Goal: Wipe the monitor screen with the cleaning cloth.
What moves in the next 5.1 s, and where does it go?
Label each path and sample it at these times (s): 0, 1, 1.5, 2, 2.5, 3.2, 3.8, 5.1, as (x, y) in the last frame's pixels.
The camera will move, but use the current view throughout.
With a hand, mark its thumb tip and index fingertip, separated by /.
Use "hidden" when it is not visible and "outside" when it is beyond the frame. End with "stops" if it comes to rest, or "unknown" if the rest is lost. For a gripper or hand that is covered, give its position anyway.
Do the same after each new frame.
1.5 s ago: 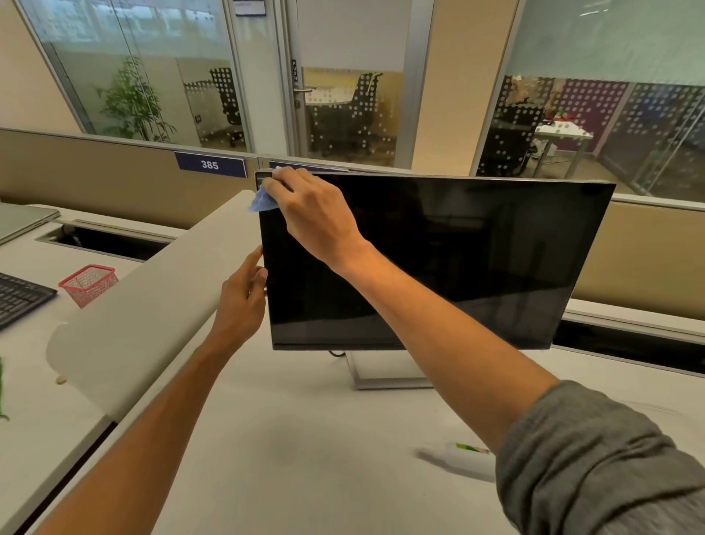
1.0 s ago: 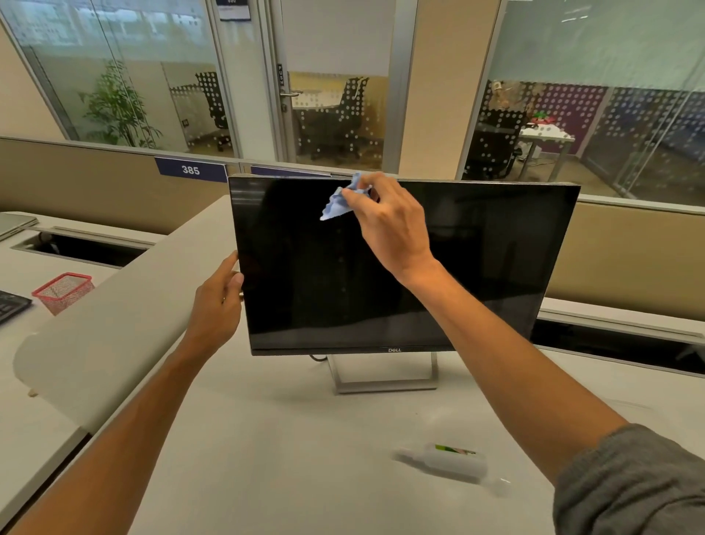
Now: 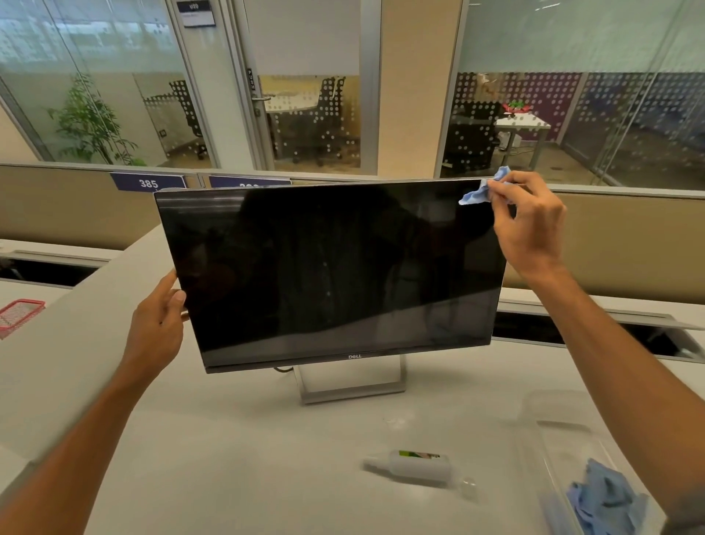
small blue cleaning cloth: (485, 190) (463, 311) (400, 222) (380, 294) (342, 230) (325, 227) (315, 319) (251, 321)
left hand: (180, 292)/(180, 266) (180, 292)/(182, 267) (179, 287)/(167, 239) (185, 315)/(173, 267) (193, 336)/(178, 278) (188, 338)/(178, 290) (191, 337)/(179, 292) (195, 339)/(179, 291)
right hand: (496, 188)/(494, 179) (470, 318)/(469, 307) (411, 226)/(405, 214) (390, 293)/(387, 286) (354, 240)/(345, 224) (338, 231)/(327, 214) (330, 327)/(313, 308) (263, 321)/(247, 310)

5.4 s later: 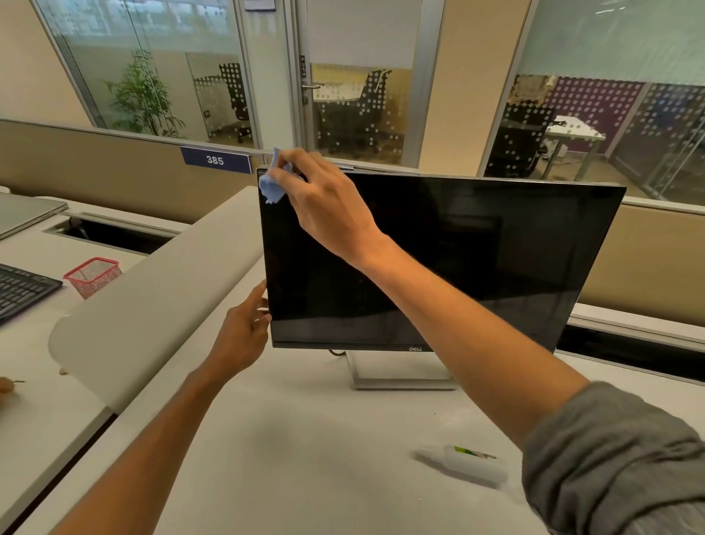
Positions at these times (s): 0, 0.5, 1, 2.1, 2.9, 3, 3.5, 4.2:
small blue cleaning cloth: (272, 183) (280, 286) (278, 345) (441, 348) (545, 350) (545, 347) (525, 258) (393, 327)
left hand: (265, 313)/(270, 274) (261, 310)/(268, 277) (270, 328)/(269, 304) (269, 330)/(268, 299) (272, 326)/(266, 295) (275, 317)/(263, 283) (276, 304)/(262, 271) (271, 303)/(261, 270)
right hand: (296, 205)/(280, 177) (288, 297)/(281, 288) (283, 367)/(283, 349) (451, 365)/(448, 345) (542, 361)/(548, 354) (546, 351)/(551, 342) (529, 263)/(529, 247) (399, 336)/(392, 327)

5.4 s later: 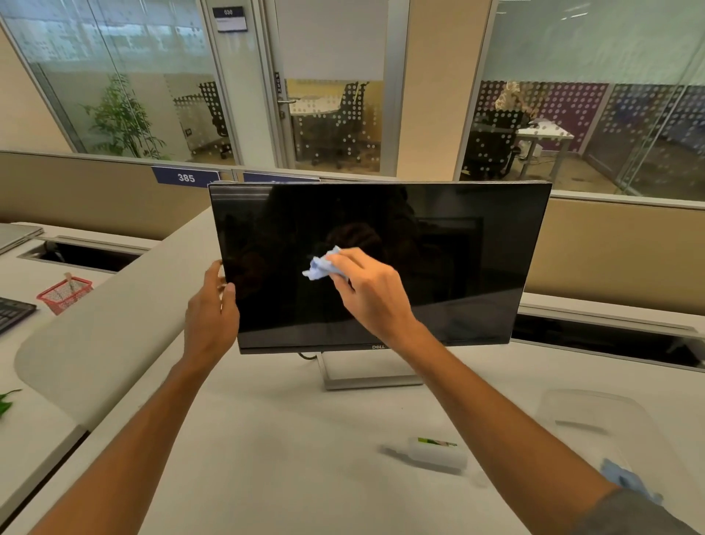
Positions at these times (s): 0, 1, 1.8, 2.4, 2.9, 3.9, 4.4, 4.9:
small blue cleaning cloth: (323, 266) (249, 200) (451, 197) (533, 201) (511, 300) (463, 204) (435, 306) (407, 242)
left hand: (230, 284)/(220, 260) (208, 180)/(226, 178) (331, 187)/(326, 172) (355, 180)/(351, 174) (356, 183)/(351, 177) (305, 180)/(302, 171) (303, 191)/(303, 176) (305, 193)/(304, 177)
right hand: (334, 267)/(325, 257) (263, 203)/(265, 194) (460, 202)/(458, 199) (538, 207)/(534, 200) (513, 308)/(512, 305) (474, 209)/(468, 198) (448, 315)/(445, 306) (409, 240)/(404, 236)

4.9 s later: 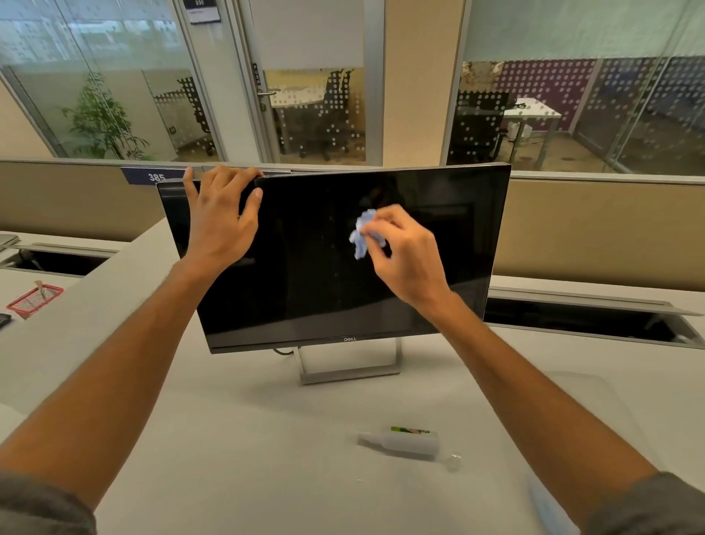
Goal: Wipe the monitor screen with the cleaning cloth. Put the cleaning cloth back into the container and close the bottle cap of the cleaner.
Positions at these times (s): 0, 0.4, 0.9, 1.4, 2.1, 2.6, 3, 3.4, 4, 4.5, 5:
small blue cleaning cloth: (363, 233) (306, 223) (342, 334) (344, 222) (353, 321) (370, 258) (368, 330) (385, 348) (485, 408) (560, 412) (555, 423)
left hand: (256, 188)/(256, 171) (251, 186)/(256, 169) (253, 189)/(256, 169) (254, 188)/(255, 168) (256, 189)/(255, 168) (258, 192)/(256, 170) (273, 213)/(255, 168) (295, 262)/(291, 237) (359, 468)/(355, 443) (373, 508)/(359, 467) (373, 505)/(359, 467)
right hand: (365, 230)/(360, 226) (315, 234)/(310, 231) (354, 358)/(341, 339) (348, 228)/(349, 215) (351, 331)/(352, 321) (372, 267)/(373, 259) (367, 334)/(369, 322) (395, 346)/(394, 340) (501, 404)/(506, 400) (569, 408)/(571, 402) (477, 426)/(477, 411)

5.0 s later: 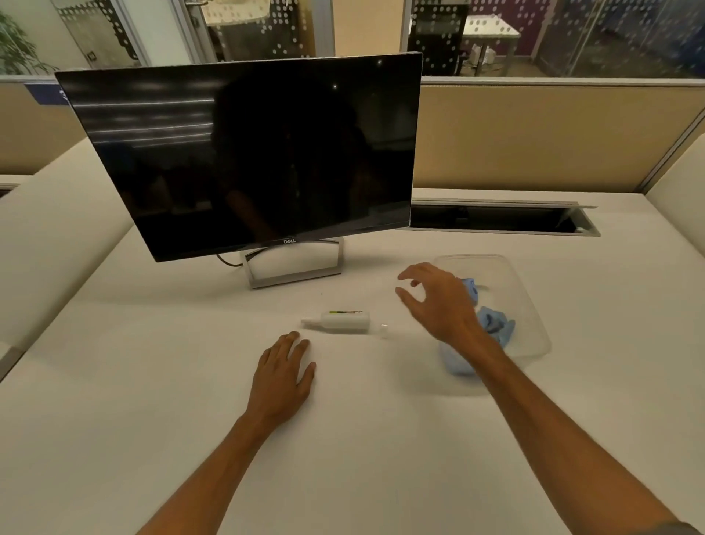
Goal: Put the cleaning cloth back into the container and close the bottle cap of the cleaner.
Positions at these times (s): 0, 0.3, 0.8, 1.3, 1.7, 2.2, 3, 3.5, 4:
white spray bottle: (340, 321) (340, 321) (332, 320) (326, 316) (323, 316) (328, 316) (342, 295) (367, 286) (458, 275)
small clear bottle cap: (383, 330) hidden hidden hidden (380, 322) (360, 289) (361, 278) (393, 264) (472, 249)
left hand: (312, 363)/(303, 343) (312, 360)/(305, 341) (322, 334)/(311, 328) (333, 316)/(325, 303) (331, 319)/(322, 302) (340, 323)/(331, 303) (349, 308)/(345, 286) (378, 305)/(364, 273) (342, 349)/(328, 316)
right hand: (392, 291)/(394, 282) (342, 326)/(344, 300) (334, 328)/(338, 308) (357, 330)/(362, 307) (374, 330)/(382, 312) (364, 289)/(367, 278) (357, 280)/(355, 271) (393, 265)/(389, 252) (469, 255)/(465, 240)

